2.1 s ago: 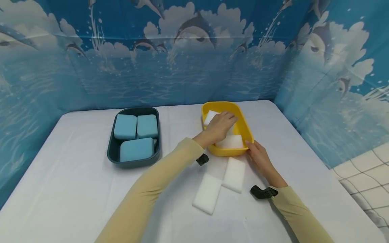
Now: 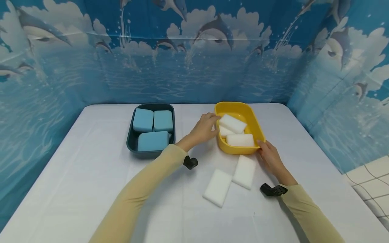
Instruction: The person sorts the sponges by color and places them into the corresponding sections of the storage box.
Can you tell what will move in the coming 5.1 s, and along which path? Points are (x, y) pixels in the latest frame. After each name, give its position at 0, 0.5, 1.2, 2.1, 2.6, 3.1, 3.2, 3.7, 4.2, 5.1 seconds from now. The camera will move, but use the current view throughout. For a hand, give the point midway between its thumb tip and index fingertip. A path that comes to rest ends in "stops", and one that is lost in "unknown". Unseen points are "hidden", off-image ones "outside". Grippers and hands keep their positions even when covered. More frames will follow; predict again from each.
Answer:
white sponge: (244, 171) (244, 171) (244, 171) (244, 171) (244, 171) (245, 171) (245, 171) (247, 170) (260, 170) (268, 152)
left hand: (225, 124) (222, 127) (228, 131) stops
right hand: (264, 138) (265, 138) (265, 138) (271, 151) (260, 172) (251, 172) (252, 172) (254, 171) (269, 171) (277, 154)

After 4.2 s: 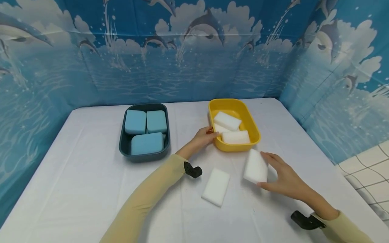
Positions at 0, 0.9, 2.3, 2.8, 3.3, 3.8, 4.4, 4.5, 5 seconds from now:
white sponge: (256, 167) (263, 149) (242, 123) (237, 120) (233, 118) (231, 116) stops
right hand: (265, 168) (273, 151) (250, 124) (245, 120) (240, 116) (238, 114) (241, 116) (242, 118) (245, 121)

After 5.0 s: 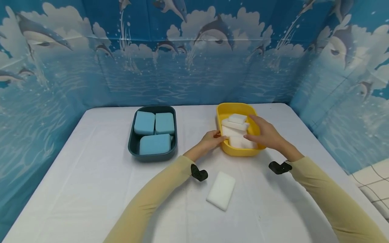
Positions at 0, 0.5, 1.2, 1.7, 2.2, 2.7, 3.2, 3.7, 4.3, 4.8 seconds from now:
white sponge: (221, 190) (221, 190) (221, 190) (221, 190) (221, 190) (225, 190) (232, 182) (235, 161) (238, 141) (241, 131)
right hand: (253, 125) (253, 138) (249, 168) (236, 180) (227, 184) (231, 183) (239, 177) (243, 159) (246, 141) (249, 130)

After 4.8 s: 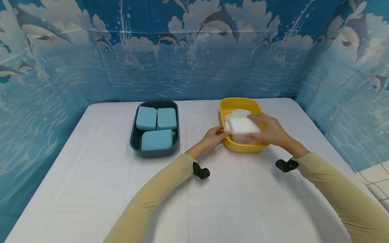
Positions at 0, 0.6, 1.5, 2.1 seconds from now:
left hand: (232, 129) (232, 129) (232, 130) (223, 136)

